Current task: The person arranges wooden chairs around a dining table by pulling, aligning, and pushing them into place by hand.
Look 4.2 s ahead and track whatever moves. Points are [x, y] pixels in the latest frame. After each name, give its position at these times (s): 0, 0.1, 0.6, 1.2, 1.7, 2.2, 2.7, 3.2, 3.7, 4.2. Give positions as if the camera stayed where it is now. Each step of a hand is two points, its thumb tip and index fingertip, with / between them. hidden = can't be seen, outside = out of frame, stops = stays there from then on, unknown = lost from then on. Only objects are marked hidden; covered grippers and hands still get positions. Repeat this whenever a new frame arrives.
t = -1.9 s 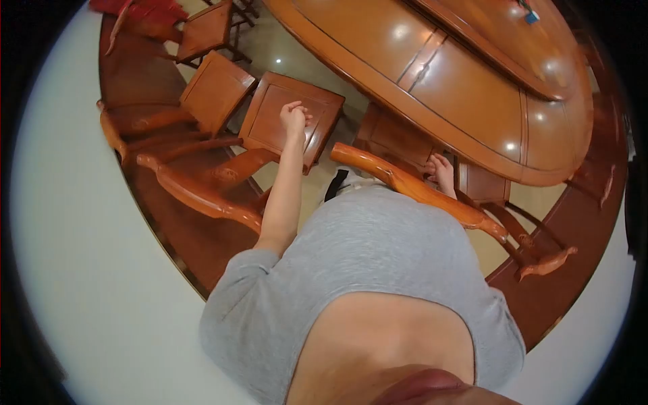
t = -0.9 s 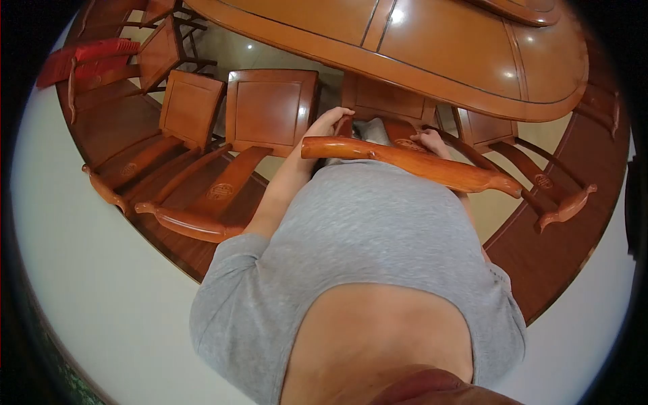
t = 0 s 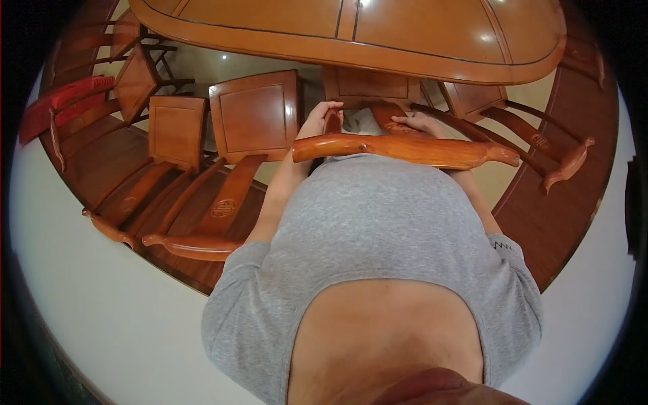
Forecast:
wooden dining chair: [380, 103] [381, 105] [398, 110] [397, 122] [385, 169] [379, 189] [386, 188] [387, 176] [382, 178] [380, 185]
left hand: [334, 107]/[342, 108] [334, 106]/[339, 108] [340, 105]/[343, 111] [344, 132]/[343, 136] [341, 184]/[338, 187] [338, 204]/[337, 205] [340, 199]/[340, 200] [344, 191]/[345, 192] [340, 192]/[336, 195] [335, 185]/[335, 188]
right hand: [405, 127]/[400, 124] [406, 127]/[401, 122] [412, 120]/[403, 122] [397, 135]/[400, 141] [392, 185]/[390, 187] [384, 201]/[388, 202] [393, 205]/[390, 203] [393, 185]/[392, 189] [393, 192]/[392, 196] [406, 220]/[401, 212]

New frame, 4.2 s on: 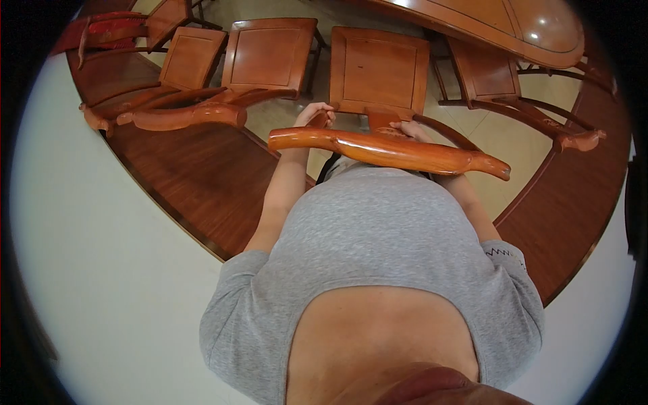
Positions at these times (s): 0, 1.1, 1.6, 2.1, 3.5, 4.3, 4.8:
wooden dining chair: [378, 101] [375, 86] [379, 85] [380, 83] [377, 91] [379, 86] [379, 86]
left hand: [327, 107]/[326, 110] [295, 112]/[312, 111] [351, 128]/[347, 124] [359, 123]/[355, 122] [348, 125]/[353, 123] [360, 129]/[361, 127] [361, 127]/[352, 121]
right hand: [407, 137]/[401, 132] [448, 149]/[447, 146] [488, 168]/[485, 161] [493, 175]/[493, 155] [485, 140]/[486, 147] [485, 142]/[484, 144] [483, 155]/[478, 147]

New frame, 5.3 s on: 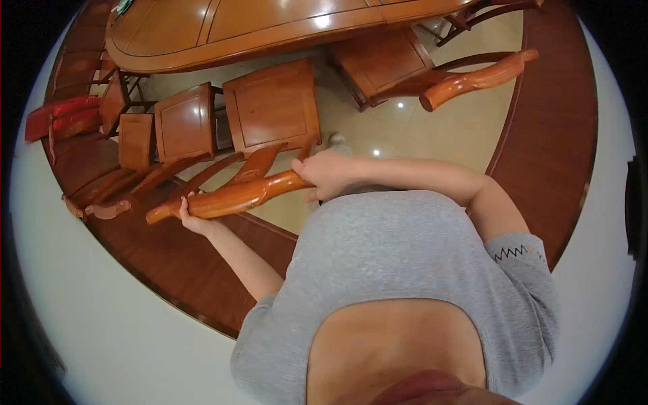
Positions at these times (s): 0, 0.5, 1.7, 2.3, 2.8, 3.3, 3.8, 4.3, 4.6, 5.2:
wooden dining chair: [268, 140] [266, 141] [263, 91] stops
left hand: [182, 199]/[185, 194] [186, 200]/[188, 207] [387, 79]/[363, 88] [414, 81]/[416, 88] [416, 78]/[418, 82] [416, 85]/[416, 89] [410, 81]/[415, 84] stops
right hand: [310, 199]/[306, 171] [324, 192]/[304, 165] [429, 67]/[424, 59] [474, 67]/[471, 58] [482, 69]/[482, 63] [481, 65]/[480, 63] [481, 64]/[482, 64] stops

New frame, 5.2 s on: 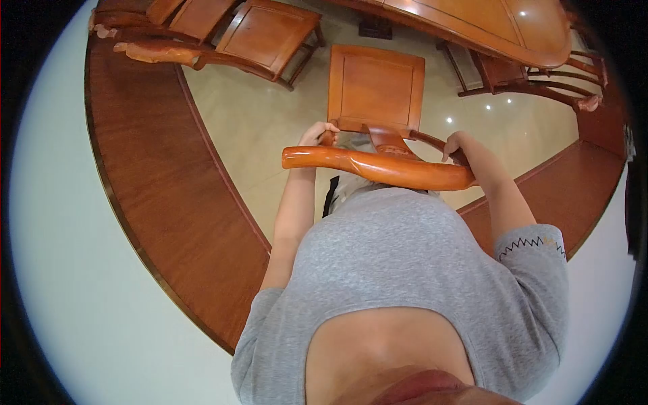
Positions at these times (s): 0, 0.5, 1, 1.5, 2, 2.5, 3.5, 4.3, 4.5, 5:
wooden dining chair: [508, 76] [508, 76] [508, 76] [508, 76] [508, 76] [508, 76] [509, 84] [512, 110] [509, 109] [515, 118]
left hand: [328, 126]/[333, 130] [330, 128]/[337, 132] [333, 133]/[341, 133] [448, 167]/[446, 170] [511, 134]/[508, 137] [548, 101]/[539, 110] [552, 101]/[554, 105] [561, 170]/[558, 171] [555, 169]/[552, 170] [562, 174]/[559, 175]
right hand: [443, 162]/[453, 162] [445, 161]/[453, 156] [470, 130]/[473, 114] [491, 222]/[489, 209] [539, 174]/[538, 166] [594, 128]/[593, 126] [576, 95]/[572, 88] [579, 151]/[579, 146] [579, 153]/[577, 154] [583, 168]/[584, 164]

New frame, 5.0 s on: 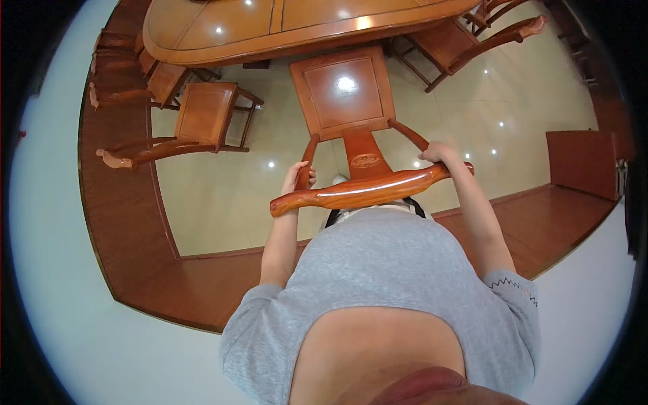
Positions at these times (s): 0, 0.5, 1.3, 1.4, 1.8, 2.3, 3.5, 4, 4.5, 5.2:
wooden dining chair: [351, 124] [352, 137] [354, 138] [354, 138] [353, 137] [352, 136] [353, 134] [352, 132] [356, 133] [357, 133]
left hand: [306, 161]/[307, 165] [302, 164]/[309, 165] [302, 158]/[308, 158] [302, 158]/[308, 158] [301, 157]/[307, 159] [299, 158]/[301, 165] [299, 156]/[304, 160] [273, 174]/[282, 170] [280, 174]/[273, 186] [286, 170]/[278, 179]
right hand: [418, 158]/[430, 156] [419, 161]/[430, 157] [421, 156]/[432, 152] [422, 158]/[432, 153] [424, 158]/[432, 152] [425, 157]/[433, 152] [427, 156]/[433, 153] [425, 144]/[425, 139] [440, 148]/[446, 147] [459, 151]/[446, 143]

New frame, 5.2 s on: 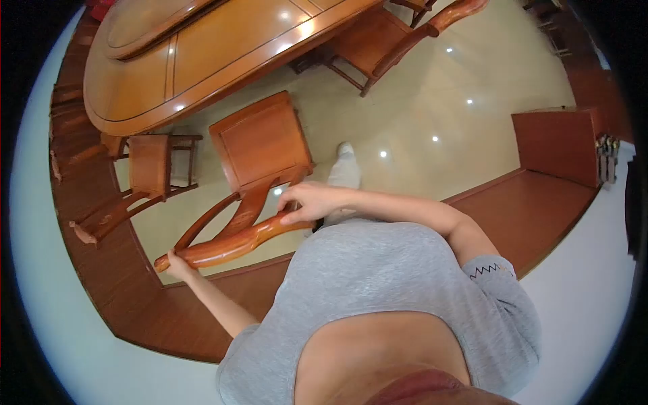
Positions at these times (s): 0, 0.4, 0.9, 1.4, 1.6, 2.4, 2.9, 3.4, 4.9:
wooden dining chair: [258, 174] [260, 177] [272, 158] stops
wooden dining chair: [383, 49] [383, 49] [383, 49] [397, 47] [399, 47] [406, 62] [412, 77] [414, 79] [404, 71]
left hand: [172, 247]/[173, 251] [175, 247]/[173, 265] [231, 152]/[223, 164] [418, 19]/[419, 28] [418, 25]/[422, 28] [458, 85]/[459, 87] [464, 95]/[465, 96] [460, 97]/[461, 99] [442, 90]/[441, 88]
right hand: [285, 223]/[284, 209] [342, 101]/[343, 100] [412, 3]/outside [449, 8]/[446, 6] [451, 11]/[445, 8] [492, 56]/[493, 54] [501, 61]/[502, 60] [502, 61]/[502, 60] [486, 40]/[477, 35]

